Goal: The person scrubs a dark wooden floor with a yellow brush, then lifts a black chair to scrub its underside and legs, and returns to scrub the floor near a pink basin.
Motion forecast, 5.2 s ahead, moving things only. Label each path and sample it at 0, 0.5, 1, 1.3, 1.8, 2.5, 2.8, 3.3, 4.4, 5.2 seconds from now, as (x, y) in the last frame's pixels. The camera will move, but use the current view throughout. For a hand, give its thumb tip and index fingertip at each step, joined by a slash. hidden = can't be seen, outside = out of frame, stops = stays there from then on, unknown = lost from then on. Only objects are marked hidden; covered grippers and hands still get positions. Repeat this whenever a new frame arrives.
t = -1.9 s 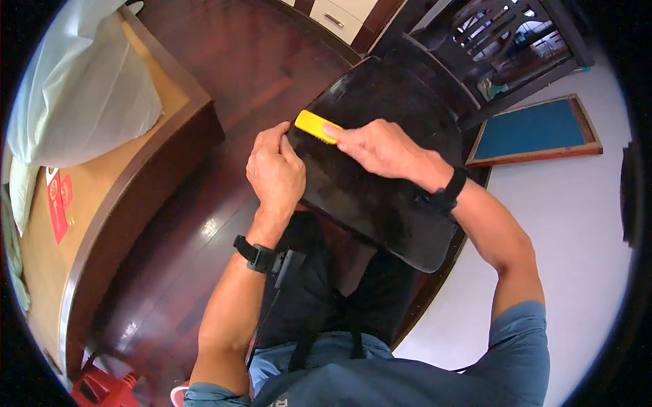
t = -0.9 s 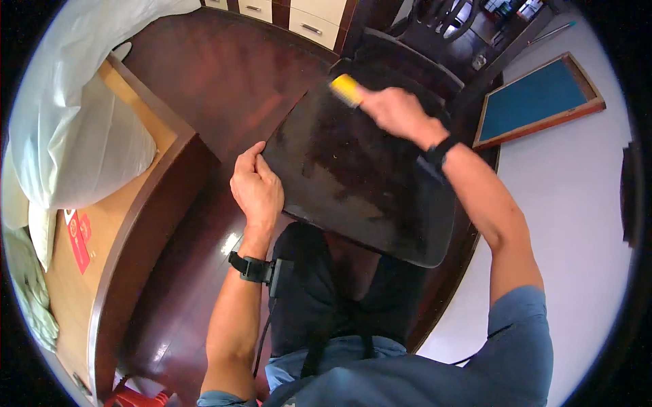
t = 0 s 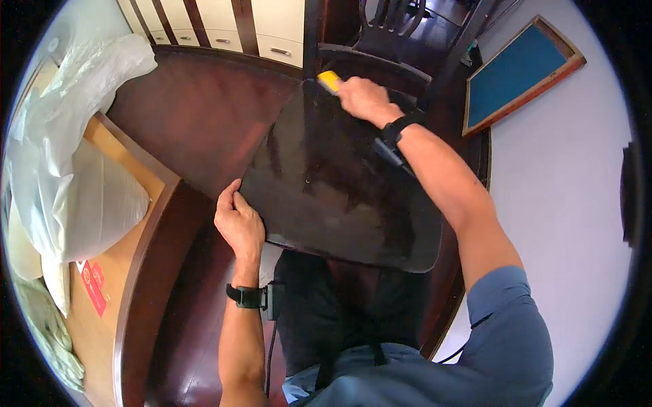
yellow scrub brush with red handle: (338, 89) (397, 95) (369, 94) (348, 115) (325, 138) (410, 121) (356, 149) (337, 201) (276, 203) (330, 243)
left hand: (237, 192)/(239, 181) (236, 190)/(238, 180) (233, 190)/(235, 180) (239, 186)/(240, 176) (235, 188)/(236, 178) (234, 186)/(235, 175) (231, 186)/(232, 175) (239, 181)/(244, 170) (224, 162)/(251, 152) (250, 166)/(253, 151)
right hand: (343, 92)/(347, 94) (394, 106)/(397, 101) (372, 105)/(374, 102) (358, 130)/(362, 128) (345, 144)/(348, 142) (401, 134)/(401, 132) (375, 161)/(374, 158) (358, 211)/(355, 204) (296, 220)/(283, 206) (343, 263)/(339, 246)

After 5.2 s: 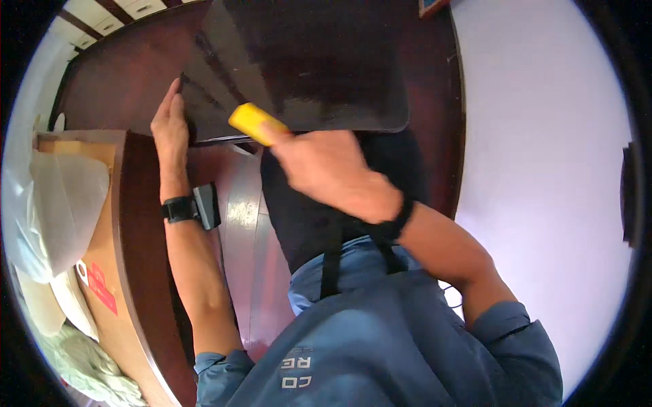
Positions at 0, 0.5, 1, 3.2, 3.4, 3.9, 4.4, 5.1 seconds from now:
yellow scrub brush with red handle: (271, 133) (303, 124) (340, 124) outside outside outside outside outside
left hand: (176, 95)/(177, 81) (178, 94)/(177, 81) (175, 95)/(176, 83) outside outside outside (303, 5)/outside (223, 4)/outside
right hand: (292, 151)/(282, 134) (326, 150)/(314, 126) (359, 149)/(345, 121) outside outside (328, 24)/(323, 4) (336, 24)/(325, 5) (338, 27)/(328, 12)

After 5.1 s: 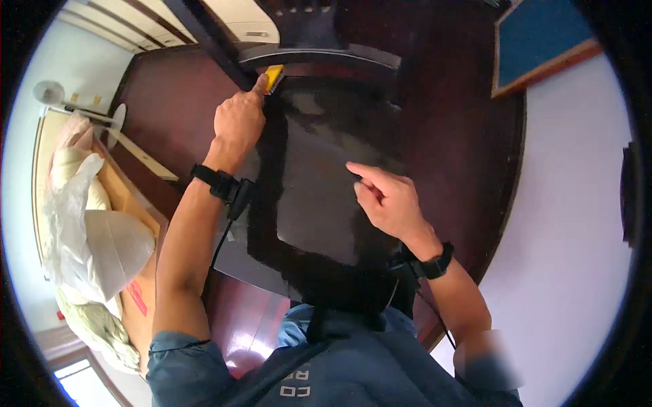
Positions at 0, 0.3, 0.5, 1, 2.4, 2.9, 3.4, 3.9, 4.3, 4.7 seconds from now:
yellow scrub brush with red handle: (267, 86) (259, 99) (261, 86) (281, 111) (402, 142) (387, 110) (397, 115) (412, 117) (409, 132) (262, 105)
left hand: (252, 110)/(266, 78) (243, 122)/(250, 91) (246, 106)/(254, 78) (271, 136)/(272, 104) (396, 167)/(385, 131) (359, 201)/(365, 168) (359, 206)/(366, 174) (365, 212)/(373, 182) (290, 218)/(289, 194) (270, 232)/(262, 207)
right hand: (360, 186)/(352, 165) (357, 191)/(349, 169) (355, 195)/(348, 174) (358, 190)/(349, 171) (413, 168)/(407, 141) (412, 121)/(394, 104) (422, 126)/(403, 110) (430, 125)/(413, 111) (422, 144)/(413, 133) (276, 108)/(283, 107)

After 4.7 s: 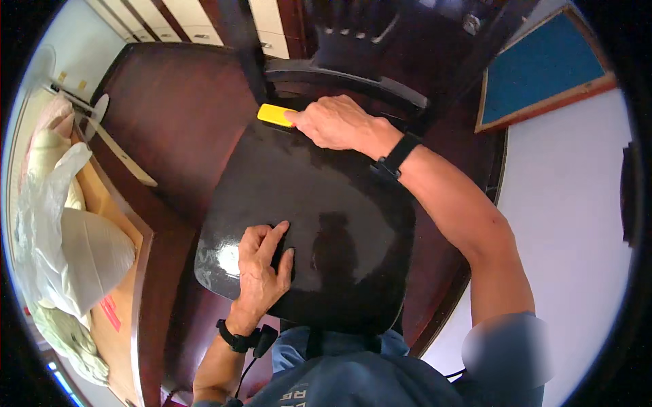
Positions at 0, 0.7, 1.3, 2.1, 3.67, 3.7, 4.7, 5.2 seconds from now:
yellow scrub brush with red handle: (287, 119) (322, 97) (305, 64) (264, 79) (390, 115) (393, 117) (378, 93) (361, 84)
left hand: (287, 253)/(283, 227) (293, 261)/(286, 231) (296, 261)/(287, 232) (292, 258)/(286, 230) (292, 255)/(287, 230) (293, 255)/(288, 230) (296, 261)/(288, 231) (300, 263)/(292, 233)
right hand: (303, 124)/(307, 124) (333, 108)/(325, 95) (309, 69)/(316, 70) (250, 103)/(269, 92) (392, 122)/(388, 120) (396, 127)/(391, 121) (397, 107)/(368, 87) (384, 100)/(358, 85)

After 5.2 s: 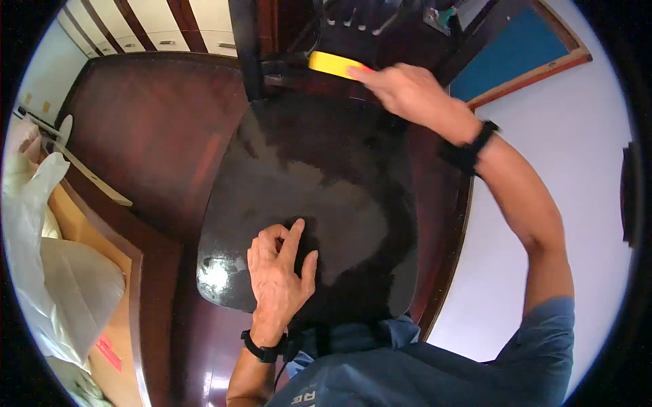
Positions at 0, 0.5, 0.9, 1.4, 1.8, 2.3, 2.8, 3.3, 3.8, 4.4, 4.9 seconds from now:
yellow scrub brush with red handle: (350, 69) (352, 79) (396, 91) (348, 137) (374, 77) (384, 77) (373, 135) (226, 121) (225, 104) (364, 156) (389, 200)
left hand: (311, 257)/(300, 225) (309, 257)/(297, 226) (309, 253)/(298, 222) (352, 146)/(358, 155) (375, 78)/(374, 93) (388, 80)/(379, 96) (366, 132)/(361, 146) (227, 126)/(225, 139) (227, 105)/(220, 120) (349, 166)/(349, 169) (373, 247)/(372, 212)
right hand: (374, 83)/(348, 71) (382, 97)/(362, 82) (402, 112)/(389, 92) (354, 162)/(367, 119) (372, 196)/(393, 148) (357, 219)/(354, 193) (362, 214)/(356, 196) (358, 214)/(351, 199) (345, 219)/(337, 203) (366, 192)/(355, 200) (380, 220)/(368, 222)

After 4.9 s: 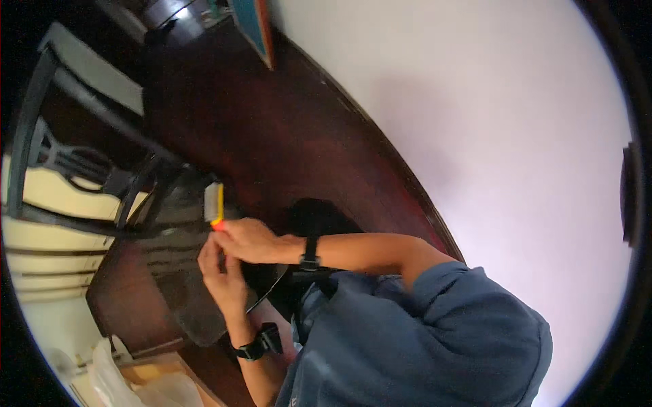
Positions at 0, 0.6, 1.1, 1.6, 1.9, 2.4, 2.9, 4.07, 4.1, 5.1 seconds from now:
yellow scrub brush with red handle: (216, 216) (262, 213) (163, 211) (363, 204) (431, 246) (457, 313) (437, 351) (444, 349) (447, 348) (443, 258)
pink plastic basin: hidden hidden hidden hidden hidden (430, 371) (430, 371) (434, 366) (436, 365) (441, 298)
left hand: (235, 251)/(212, 235) (277, 278)/(225, 264) (190, 260)/(155, 253) (183, 246)/(150, 232) (174, 238)/(150, 223) (156, 232)/(144, 216) (162, 225)/(148, 211) (153, 238)/(140, 215) (155, 237)/(141, 215) (166, 239)/(143, 220)
right hand: (215, 237)/(225, 238) (259, 228)/(259, 221) (165, 222)/(170, 223) (357, 213)/(359, 212) (432, 252)/(437, 257) (451, 322)/(456, 323) (429, 352)/(429, 359) (430, 352)/(431, 356) (432, 350)/(433, 355) (431, 268)/(433, 270)

